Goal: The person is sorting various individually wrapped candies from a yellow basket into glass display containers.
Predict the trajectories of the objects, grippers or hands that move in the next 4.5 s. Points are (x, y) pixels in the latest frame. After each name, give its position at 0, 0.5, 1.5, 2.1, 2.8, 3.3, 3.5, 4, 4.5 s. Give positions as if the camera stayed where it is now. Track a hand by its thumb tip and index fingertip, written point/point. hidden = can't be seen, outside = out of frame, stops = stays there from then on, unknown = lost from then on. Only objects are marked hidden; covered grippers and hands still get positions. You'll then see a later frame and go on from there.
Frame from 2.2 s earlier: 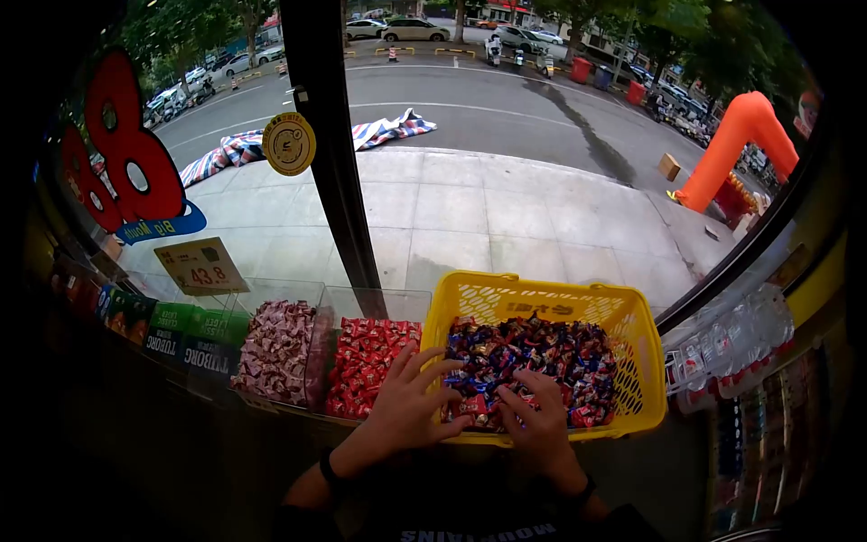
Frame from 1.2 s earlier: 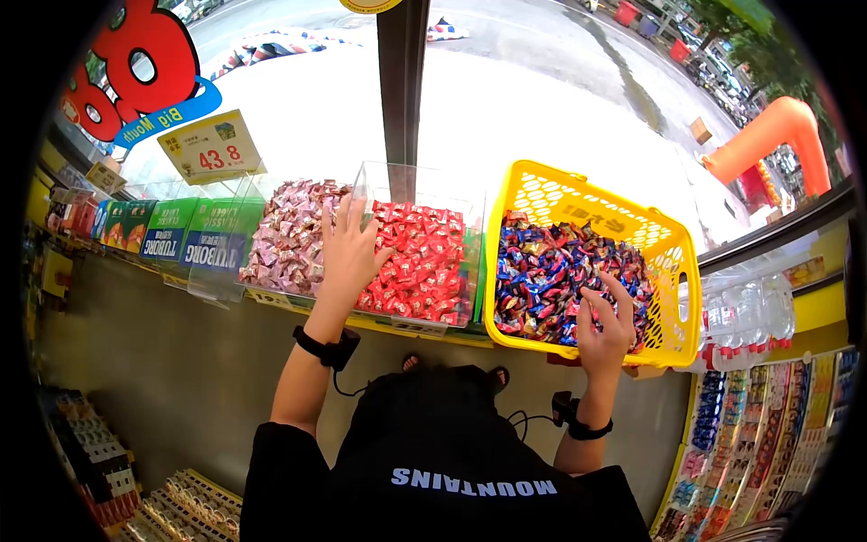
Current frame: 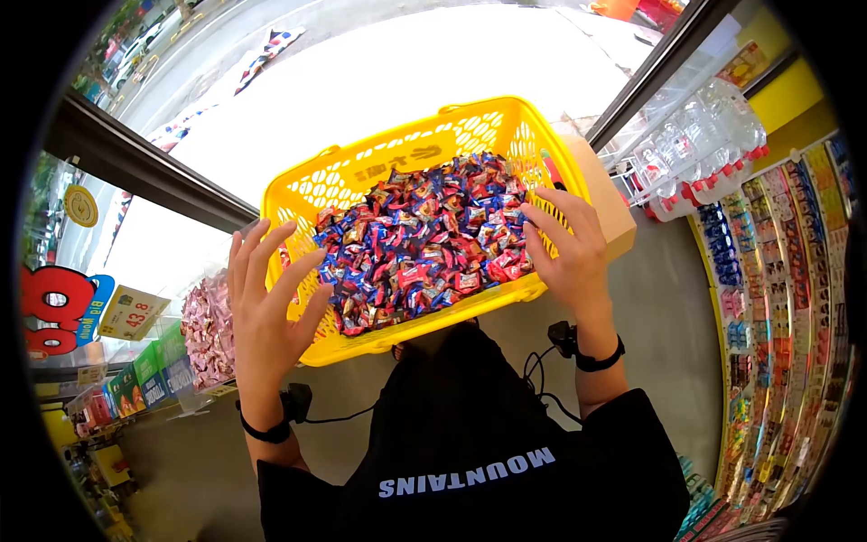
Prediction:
red wrapped candy: hidden hidden (513, 236) (478, 272) (313, 342) (313, 336) (316, 332) (317, 329) (251, 343)
left hand: (315, 290)/(313, 256) (504, 219)/(514, 205) (503, 241)/(505, 225) (457, 281)/(466, 260) (319, 353)/(301, 333) (322, 342)/(304, 326) (320, 342)/(303, 326) (310, 342)/(295, 330) (256, 343)/(246, 341)
right hand: (528, 230)/(525, 210) (547, 218)/(544, 198) (536, 224)/(533, 203) (461, 281)/(458, 258) (335, 333)/(319, 328) (336, 326)/(312, 318) (340, 325)/(318, 316) stops

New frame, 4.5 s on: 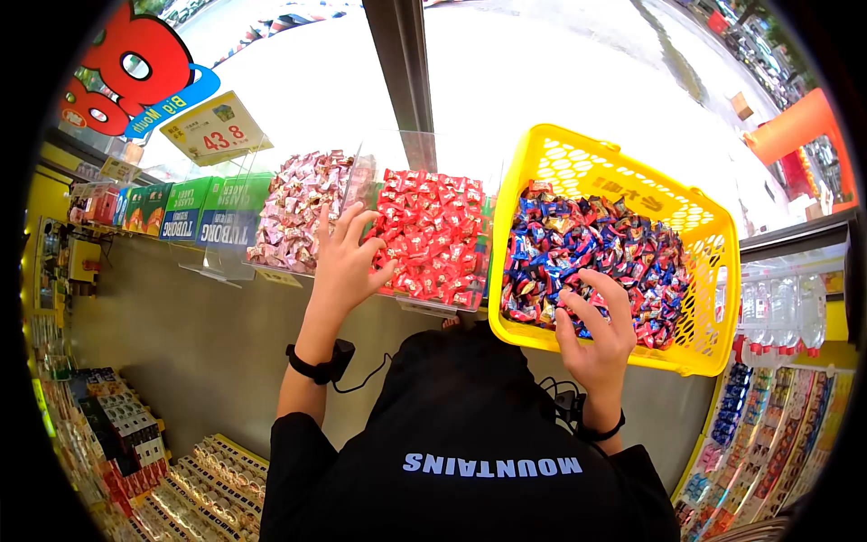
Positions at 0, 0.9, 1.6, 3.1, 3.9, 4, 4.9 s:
red wrapped candy: hidden hidden hidden (619, 317) (599, 312) stops
left hand: (389, 261)/(379, 251) (475, 249)/(482, 210) (560, 290)/(573, 254) (574, 320)/(588, 274) (585, 315)/(593, 305) stops
right hand: (561, 311)/(566, 295) (559, 319)/(568, 307) (660, 348)/(645, 330) (625, 328)/(634, 316) (607, 319)/(612, 306) stops

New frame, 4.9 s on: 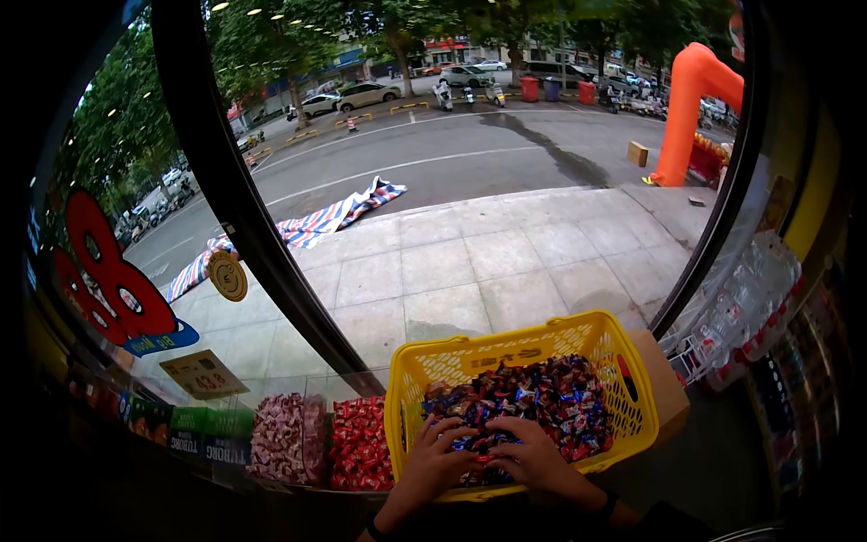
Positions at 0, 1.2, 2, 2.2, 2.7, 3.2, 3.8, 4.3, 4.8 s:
red wrapped candy: (482, 459) (484, 460) (481, 459) (480, 459) (471, 463) (325, 453) hidden hidden hidden
left hand: (477, 468)/(475, 457) (477, 466)/(473, 453) (473, 467)/(468, 454) (472, 467)/(467, 455) (464, 468)/(458, 455) (330, 450)/(321, 443) (343, 466)/(338, 451) (369, 457)/(363, 434) (432, 436)/(449, 399)
right hand: (491, 465)/(492, 454) (487, 468)/(486, 447) (489, 468)/(486, 446) (487, 468)/(483, 447) (483, 469)/(477, 445) (487, 456)/(476, 424) (497, 444)/(490, 418) (496, 440)/(497, 410) (602, 425)/(614, 395)

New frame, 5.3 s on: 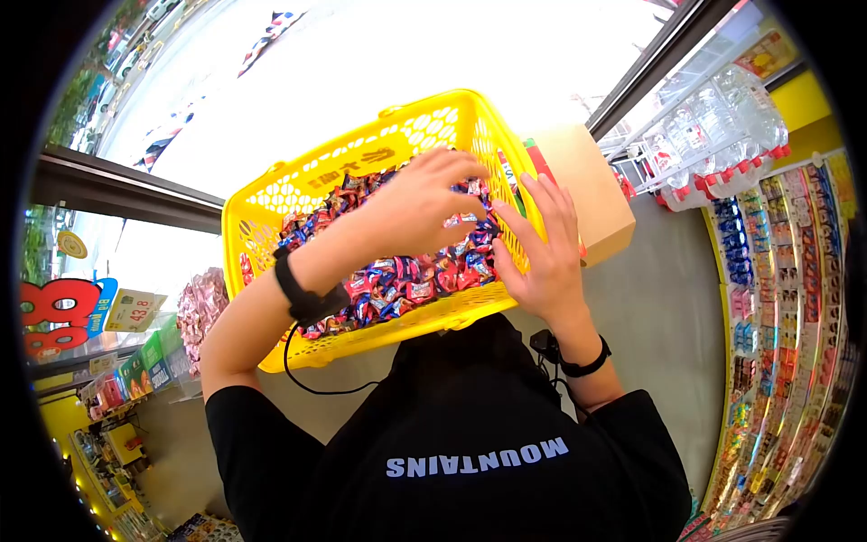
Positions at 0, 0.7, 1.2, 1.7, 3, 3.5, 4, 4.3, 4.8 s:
red wrapped candy: hidden (497, 269) (487, 223) (469, 263) (224, 335) hidden hidden hidden hidden
left hand: (466, 232)/(482, 212) (491, 277)/(486, 268) (467, 237)/(472, 230) (439, 267)/(436, 266) (229, 338)/(220, 332) (238, 336)/(231, 319) (249, 345)/(230, 323) (269, 349)/(253, 327) (373, 229)/(389, 183)
right hand: (501, 241)/(498, 203) (514, 230)/(515, 194) (500, 240)/(497, 209) (470, 273)/(471, 250) (282, 341)/(269, 329) (280, 338)/(268, 327) (283, 353)/(272, 339) (347, 339)/(334, 322) (480, 249)/(477, 224)

